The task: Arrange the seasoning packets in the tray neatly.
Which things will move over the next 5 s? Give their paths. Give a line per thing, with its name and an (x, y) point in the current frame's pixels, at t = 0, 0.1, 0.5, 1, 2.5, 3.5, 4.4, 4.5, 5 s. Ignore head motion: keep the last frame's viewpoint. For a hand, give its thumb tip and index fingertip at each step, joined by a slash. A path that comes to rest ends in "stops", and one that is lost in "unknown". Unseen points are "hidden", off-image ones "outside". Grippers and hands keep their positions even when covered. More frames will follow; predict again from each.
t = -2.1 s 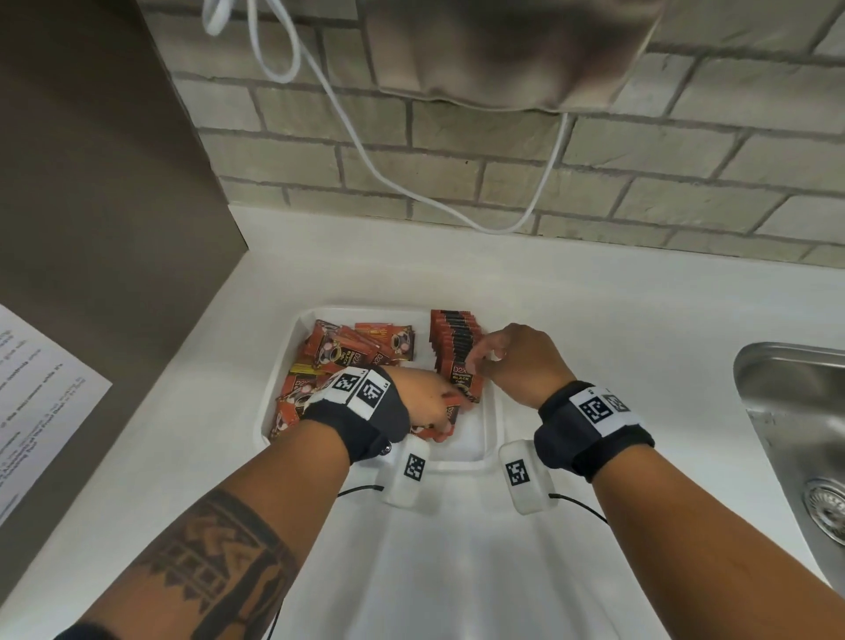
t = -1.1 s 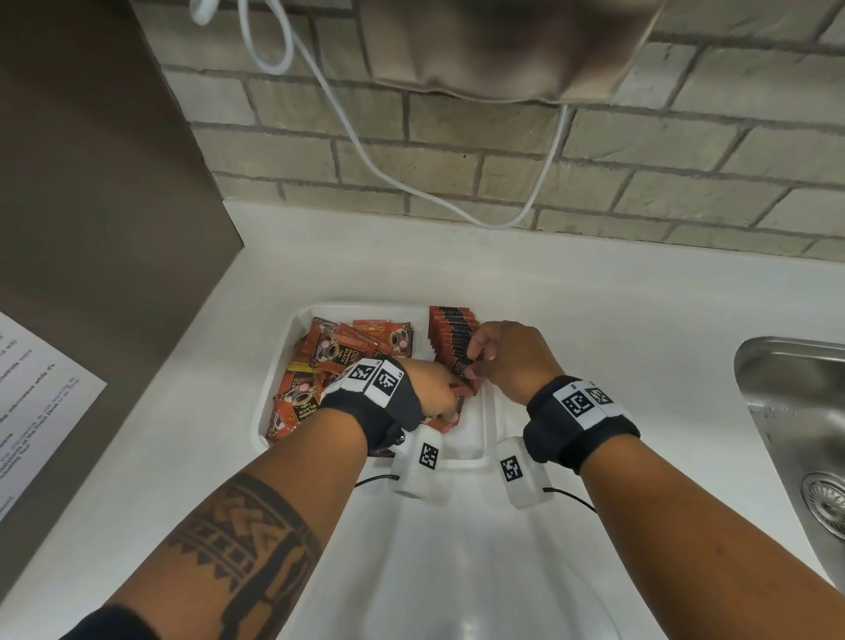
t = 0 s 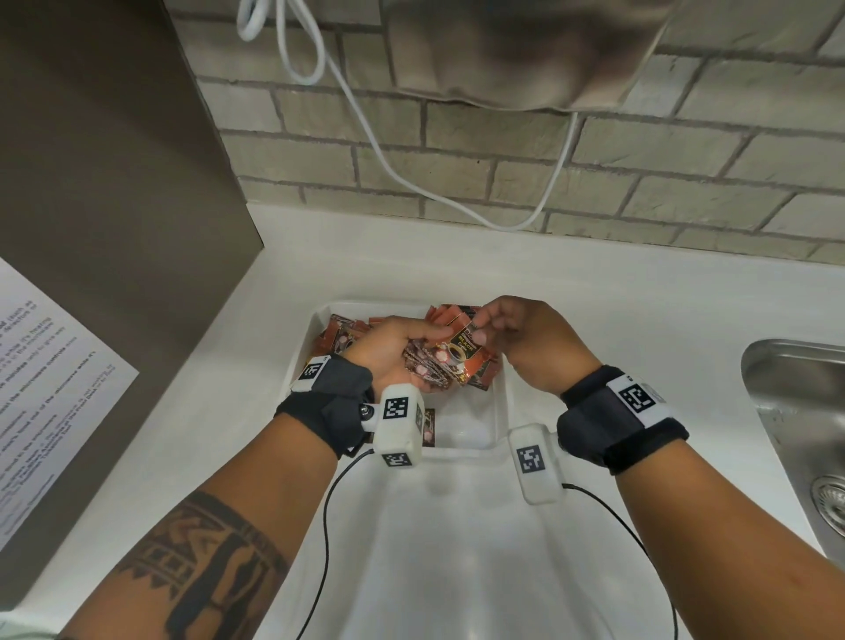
bunch of orange seasoning packets: (429, 363) (427, 366) (435, 363) (423, 346) hidden hidden (444, 374) (443, 375) (430, 351)
orange seasoning packet: (461, 347) (462, 354) (464, 357) (472, 352) (478, 373) (479, 370) hidden hidden hidden
orange seasoning packet: hidden hidden hidden hidden hidden hidden (448, 348) (450, 347) (470, 354)
left hand: (455, 340)/(469, 338) (456, 351)/(468, 352) (464, 339)/(478, 328) (446, 347)/(431, 328) (477, 416)/(454, 411) (490, 406)/(477, 397) (476, 378)/(472, 358) (473, 377)/(469, 355) (460, 380)/(450, 360)
right hand: (473, 335)/(475, 329) (472, 334)/(473, 329) (471, 332)/(471, 330) (483, 322)/(477, 325) (492, 358)/(479, 363) (485, 368)/(489, 355) (466, 351)/(467, 342) (467, 351)/(469, 343) (481, 337)/(482, 335)

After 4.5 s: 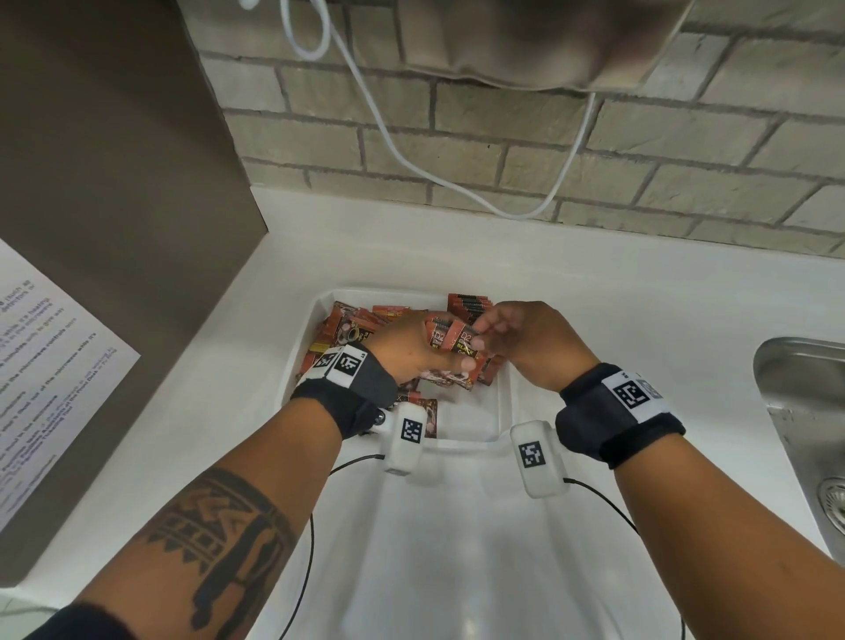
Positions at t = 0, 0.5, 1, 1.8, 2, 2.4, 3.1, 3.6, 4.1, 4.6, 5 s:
bunch of orange seasoning packets: (446, 366) (434, 341) (451, 410) (457, 406) (452, 398) (452, 400) (451, 402) (447, 375) (433, 377) (466, 398) (468, 393)
orange seasoning packet: (454, 338) (475, 345) (481, 361) (484, 365) (484, 369) (483, 363) (481, 364) hidden hidden hidden hidden
orange seasoning packet: hidden hidden hidden hidden hidden hidden hidden (459, 342) (461, 350) (483, 370) (486, 366)
left hand: (477, 369)/(474, 346) (464, 372)/(454, 351) (482, 413)/(463, 401) (491, 404)/(475, 397) (482, 397)/(459, 399) (484, 396)/(463, 399) (486, 405)/(471, 399) (473, 376)/(473, 367) (470, 387)/(458, 374) (483, 416)/(459, 409) (485, 403)/(466, 405)
right hand: (472, 342)/(474, 334) (487, 328)/(488, 326) (496, 355)/(481, 361) (498, 358)/(489, 356) (496, 357)/(490, 356) (500, 355)/(491, 352) (495, 366)/(494, 350) (479, 338)/(477, 333) (481, 331)/(478, 336) (497, 353)/(483, 362) (489, 360)/(484, 358)

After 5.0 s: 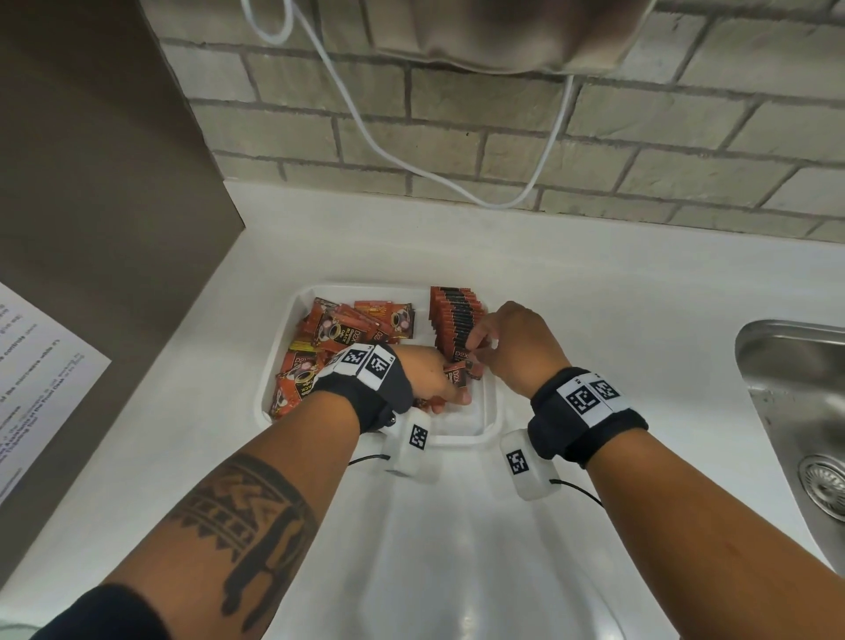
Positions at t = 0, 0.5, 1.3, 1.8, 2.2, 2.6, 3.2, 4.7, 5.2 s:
bunch of orange seasoning packets: (453, 387) (451, 386) (430, 373) (424, 366) (413, 354) (445, 403) (449, 397) hidden hidden
orange seasoning packet: hidden hidden (442, 337) (450, 333) (462, 358) (466, 367) (468, 360) hidden hidden
left hand: (470, 396)/(451, 399) (471, 394)/(458, 394) (464, 369)/(465, 369) (467, 371)/(456, 362) (422, 377)/(418, 384) (457, 402)/(453, 403) (467, 395)/(453, 399) (457, 381)/(475, 364) (438, 389)/(411, 396)
right hand: (473, 353)/(467, 351) (473, 357)/(469, 349) (459, 337)/(463, 335) (469, 321)/(468, 322) (484, 341)/(479, 347) (483, 351)/(469, 360) (479, 362)/(474, 353) (467, 326)/(462, 327) (487, 332)/(473, 338)

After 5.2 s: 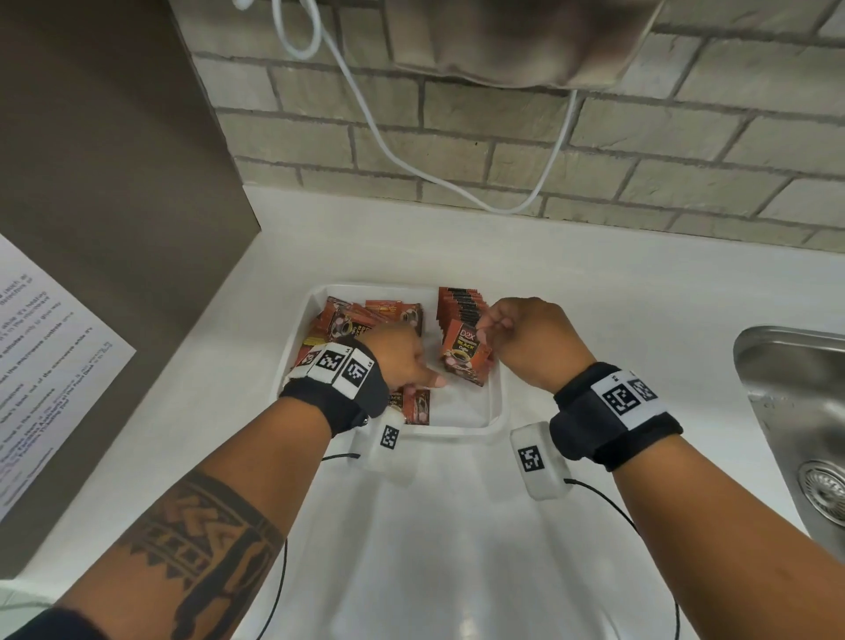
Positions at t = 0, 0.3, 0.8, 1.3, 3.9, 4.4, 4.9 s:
orange seasoning packet: (465, 348) (472, 375) (474, 364) (474, 363) hidden hidden hidden
orange seasoning packet: hidden hidden hidden hidden hidden (428, 405) (468, 365)
left hand: (446, 382)/(420, 390) (457, 397)/(464, 397) (468, 398)/(462, 394) (473, 396)/(468, 392) (421, 367)/(418, 372) (419, 385)/(414, 391) (427, 385)/(421, 382)
right hand: (493, 328)/(480, 334) (489, 359)/(477, 368) (482, 358)/(477, 353) (482, 362)/(475, 353) unknown

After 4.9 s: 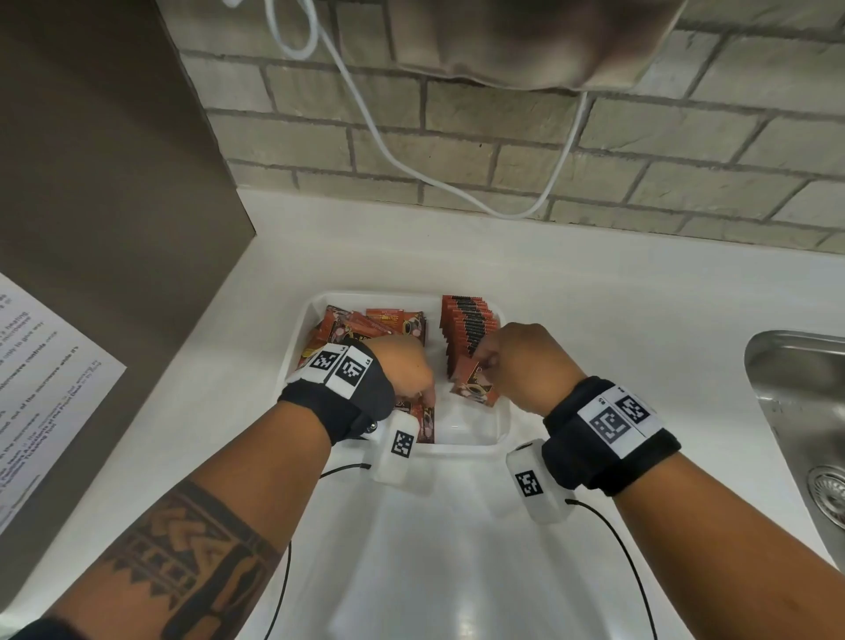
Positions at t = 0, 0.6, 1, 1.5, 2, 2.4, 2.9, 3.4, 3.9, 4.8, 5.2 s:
small bunch of orange seasoning packets: hidden hidden hidden hidden (415, 421) (415, 421) (398, 415) (404, 401) (418, 391) (377, 317) (367, 315)
left hand: (432, 400)/(425, 396) (472, 397)/(469, 398) (465, 407)/(457, 404) (465, 407)/(459, 406) (420, 375)/(423, 383) (387, 398)/(415, 389) (381, 384)/(408, 389) (388, 372)/(402, 385) (378, 358)/(390, 367) (328, 337)/(326, 346) (324, 339)/(327, 348)
right hand: (492, 368)/(476, 368) (489, 370)/(479, 361) (481, 367)/(482, 358) (481, 372)/(484, 360) (502, 392)/(485, 401) (430, 413)/(436, 421) (401, 412)/(420, 404) (398, 407)/(413, 396) (425, 386)/(425, 384) (395, 321)/(397, 331) (383, 315)/(388, 312)

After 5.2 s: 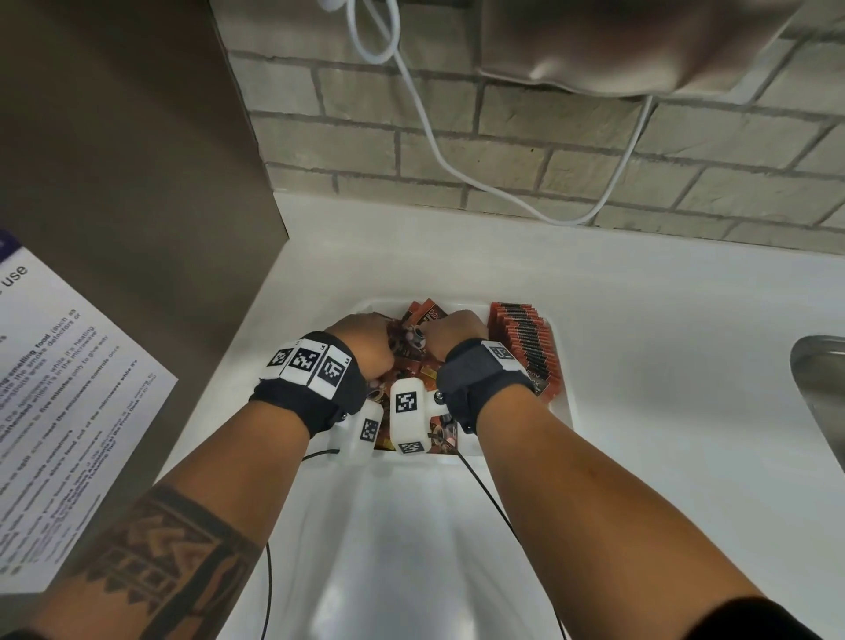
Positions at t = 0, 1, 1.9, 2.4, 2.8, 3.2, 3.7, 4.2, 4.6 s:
small bunch of orange seasoning packets: (420, 323) (447, 302) (498, 302) (527, 309) (545, 301) (508, 312) (522, 310) (536, 309) (509, 317)
handful of orange seasoning packets: (395, 342) (411, 338) (453, 333) (490, 309) (479, 305) (452, 318) (450, 315) (450, 312) (453, 342)
left hand: (378, 349)/(380, 357) (391, 356)/(397, 342) (467, 276)/(474, 295) (506, 306)/(513, 279) (469, 293)/(476, 277) (486, 305)/(477, 283) (465, 301)/(459, 276) (460, 311)/(449, 290) (480, 311)/(477, 317)
right hand: (436, 324)/(436, 320) (452, 305)/(455, 324) (488, 299)/(487, 313) (518, 312)/(518, 294) (537, 300)/(537, 296) (471, 312)/(485, 290) (479, 310)/(484, 290) (505, 300)/(499, 281) (477, 350)/(465, 301)

